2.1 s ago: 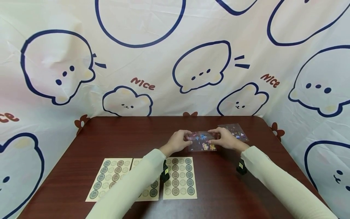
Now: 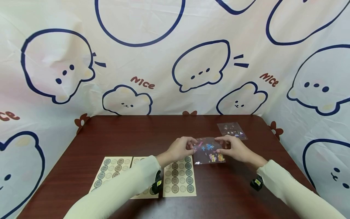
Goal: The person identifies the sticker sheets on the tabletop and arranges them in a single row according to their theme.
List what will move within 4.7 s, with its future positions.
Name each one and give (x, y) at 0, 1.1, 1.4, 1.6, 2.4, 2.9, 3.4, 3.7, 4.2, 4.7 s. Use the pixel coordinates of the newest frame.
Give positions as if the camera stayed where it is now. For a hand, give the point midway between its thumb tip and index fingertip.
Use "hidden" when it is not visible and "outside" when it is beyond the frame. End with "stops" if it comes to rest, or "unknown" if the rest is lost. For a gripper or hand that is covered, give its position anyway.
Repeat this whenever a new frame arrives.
clear sticker sheet with colorful cartoon characters: (208, 150) (212, 164) (213, 168) (213, 170) (212, 171) stops
left hand: (193, 147) (197, 162) (198, 165) (198, 165) (197, 170) stops
right hand: (212, 145) (217, 158) (217, 163) (217, 164) (214, 168) stops

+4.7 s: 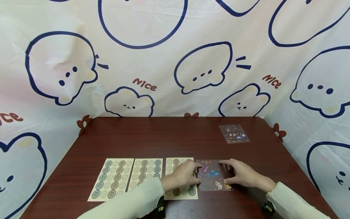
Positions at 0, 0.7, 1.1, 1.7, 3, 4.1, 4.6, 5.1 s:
clear sticker sheet with small sailboat designs: (235, 134) (235, 134) (235, 134) (235, 134) (235, 134) (232, 135) (218, 139) (211, 141)
left hand: (198, 174) (198, 174) (198, 174) (199, 172) (195, 156) (191, 148) (190, 146) (189, 145)
right hand: (216, 171) (216, 171) (216, 171) (217, 170) (230, 148) (237, 135) (223, 141) (216, 142)

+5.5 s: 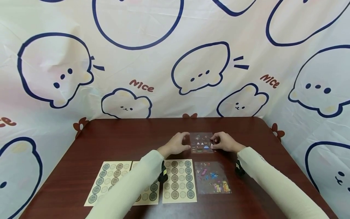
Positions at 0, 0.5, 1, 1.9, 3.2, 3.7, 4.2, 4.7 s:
right hand: (207, 144) (202, 144) stops

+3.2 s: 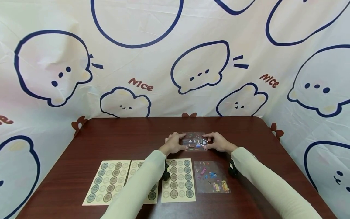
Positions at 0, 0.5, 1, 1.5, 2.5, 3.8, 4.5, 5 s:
clear sticker sheet with small sailboat designs: (195, 141) (195, 141) (195, 141) (195, 141) (201, 146) (213, 153) (218, 155) (223, 158)
left hand: (184, 140) (184, 141) (186, 141) (186, 140) (190, 143) (202, 151) (207, 153) (210, 156)
right hand: (199, 141) (199, 142) (200, 142) (200, 141) (207, 144) (219, 151) (225, 154) (228, 155)

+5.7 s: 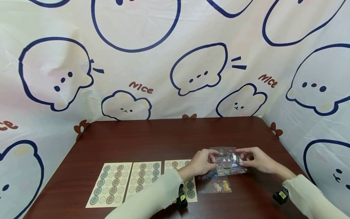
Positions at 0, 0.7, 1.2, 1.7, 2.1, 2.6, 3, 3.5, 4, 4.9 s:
clear sticker sheet with small sailboat designs: (228, 161) (233, 162) (237, 164) (239, 166) (240, 167) (241, 169) (242, 170) stops
left hand: (215, 159) (220, 161) (224, 164) (227, 165) (229, 166) (229, 168) (229, 169) stops
right hand: (233, 157) (238, 158) (241, 160) (244, 162) (245, 163) (246, 165) (246, 167) (245, 168) stops

